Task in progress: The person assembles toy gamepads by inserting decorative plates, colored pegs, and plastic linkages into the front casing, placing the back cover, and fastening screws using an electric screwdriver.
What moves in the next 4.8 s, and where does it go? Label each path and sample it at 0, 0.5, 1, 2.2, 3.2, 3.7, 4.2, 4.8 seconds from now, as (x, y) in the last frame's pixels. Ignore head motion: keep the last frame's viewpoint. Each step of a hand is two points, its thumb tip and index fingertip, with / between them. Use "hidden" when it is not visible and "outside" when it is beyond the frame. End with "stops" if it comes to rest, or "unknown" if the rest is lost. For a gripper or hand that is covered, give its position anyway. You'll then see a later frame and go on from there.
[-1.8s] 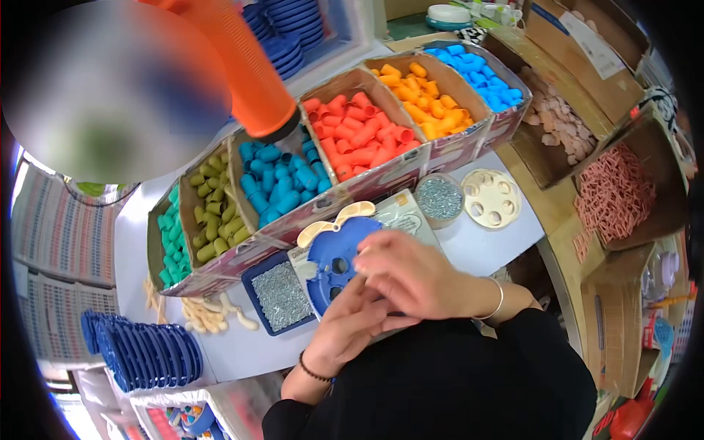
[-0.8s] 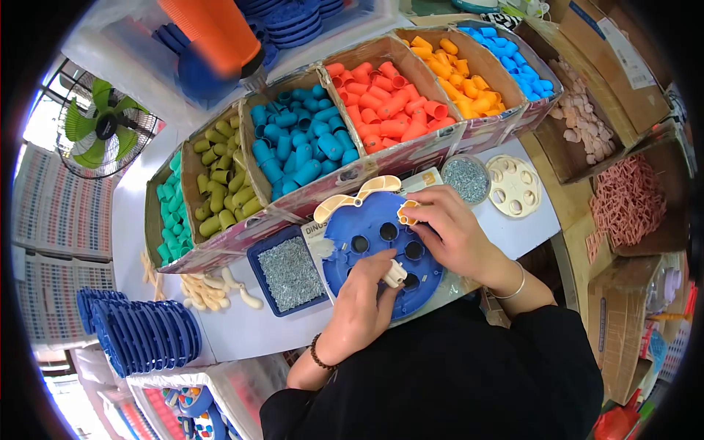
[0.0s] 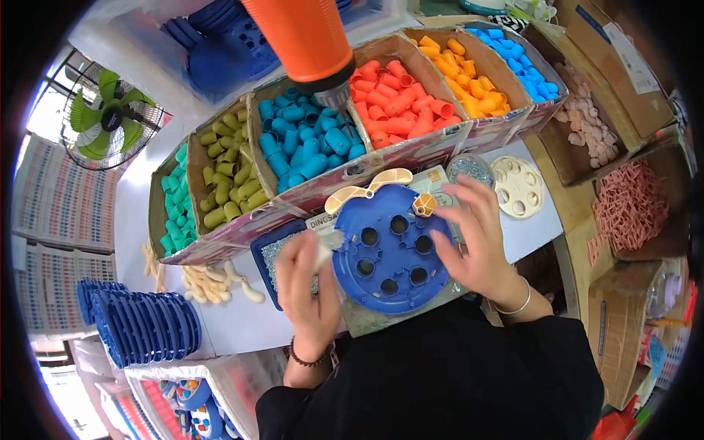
cream and orange decorative piece: (320, 255) (338, 238) (339, 239) (333, 240) stops
olive green peg: hidden hidden hidden hidden hidden hidden (287, 244) (363, 241)
teal peg: hidden hidden hidden hidden hidden hidden (406, 154) (396, 227)
left hand: (329, 264)/(322, 239) (339, 244)/(332, 230) (344, 249)/(343, 234) (181, 226)/(174, 220) (242, 168)/(249, 154) (236, 161)/(228, 145) (293, 253)/(279, 228) (367, 229)/(343, 233)
right hand: (436, 236)/(436, 217) (405, 285)/(397, 271) (405, 285)/(396, 271) (446, 131)/(437, 116) (308, 109)/(307, 110) (325, 94)/(321, 82) (423, 154)/(414, 129) (408, 245)/(396, 205)

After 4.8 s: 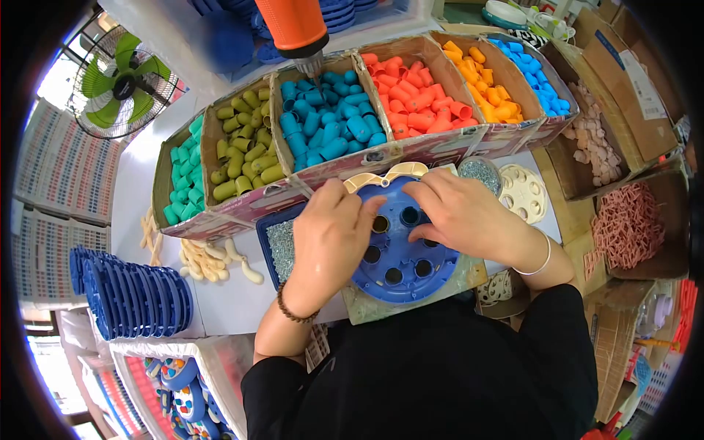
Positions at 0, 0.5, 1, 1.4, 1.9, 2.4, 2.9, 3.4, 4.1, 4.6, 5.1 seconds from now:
mint green peg: hidden hidden hidden hidden hidden (334, 240) (365, 260) (364, 255) stops
left hand: (382, 214)/(358, 217) (387, 237)/(380, 221) (379, 241)/(383, 218) (380, 237)/(378, 218) (384, 233)/(377, 218) (344, 236)/(349, 223) (372, 268)/(363, 242) (370, 266)/(365, 246) stops
right hand: (419, 235)/(412, 194) (431, 218)/(424, 201) (412, 307)/(410, 252) (424, 273)/(427, 237) (423, 266)/(431, 239) (441, 250)/(451, 237) (446, 236)/(451, 224) (446, 231)/(450, 218) (518, 119)/(517, 110) (517, 66)/(506, 49) (499, 42)/(494, 35)

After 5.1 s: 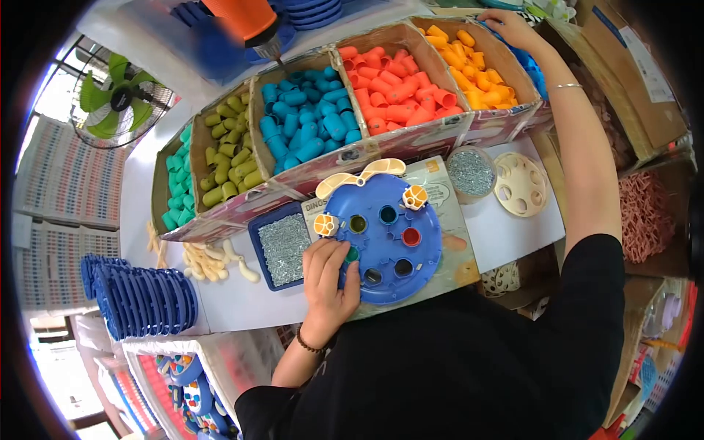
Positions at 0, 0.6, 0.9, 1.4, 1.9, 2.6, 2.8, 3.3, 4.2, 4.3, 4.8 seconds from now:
orange peg: hidden hidden (437, 42) (404, 222) (373, 277) stops
left hand: (352, 264)/(348, 245) (352, 263)/(349, 244) (352, 263)/(347, 246) (351, 264)/(346, 245) (348, 264)/(346, 247) (373, 285)/(371, 265) (378, 284)/(371, 265) (373, 279)/(369, 265) (361, 271)/(364, 267) stops
right hand: (490, 23)/(484, 16) (519, 35)/(527, 29) (446, 40)/(433, 28) (419, 226)/(404, 202) (388, 303)/(373, 268) (409, 286)/(398, 264) (401, 282)/(413, 265) (452, 267)/(457, 250) (591, 260)/(592, 262) (592, 259)/(593, 260) (593, 236)/(595, 240)

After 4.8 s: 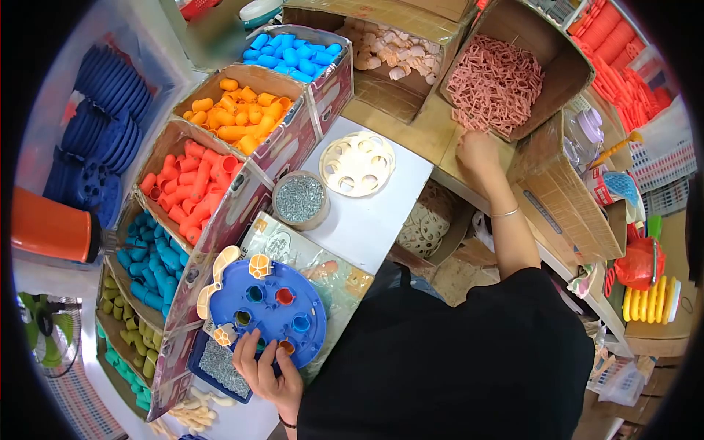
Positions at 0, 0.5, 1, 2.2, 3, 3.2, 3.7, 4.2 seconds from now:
pink plastic linkage: hidden hidden (410, 141) (251, 330) stops
pink plastic linkage: hidden hidden (409, 142) (259, 306) (261, 301) stops
pink plastic linkage: hidden hidden (410, 142) (254, 291) (283, 316) (285, 340) (290, 338) (291, 336)
left hand: (275, 350)/(273, 346) (274, 349)/(273, 346) (276, 353)/(268, 346) (289, 345)/(259, 333) (277, 349)/(252, 340) (282, 361)/(265, 356) (306, 361)/(291, 358) (311, 356)/(293, 352)
right hand: (463, 140)/(468, 141) (456, 113)/(466, 112) (422, 144)/(421, 145) (285, 297)/(267, 302) (303, 328)/(288, 313) (312, 340)/(293, 332) (314, 331)/(291, 332) (317, 334)/(299, 328)

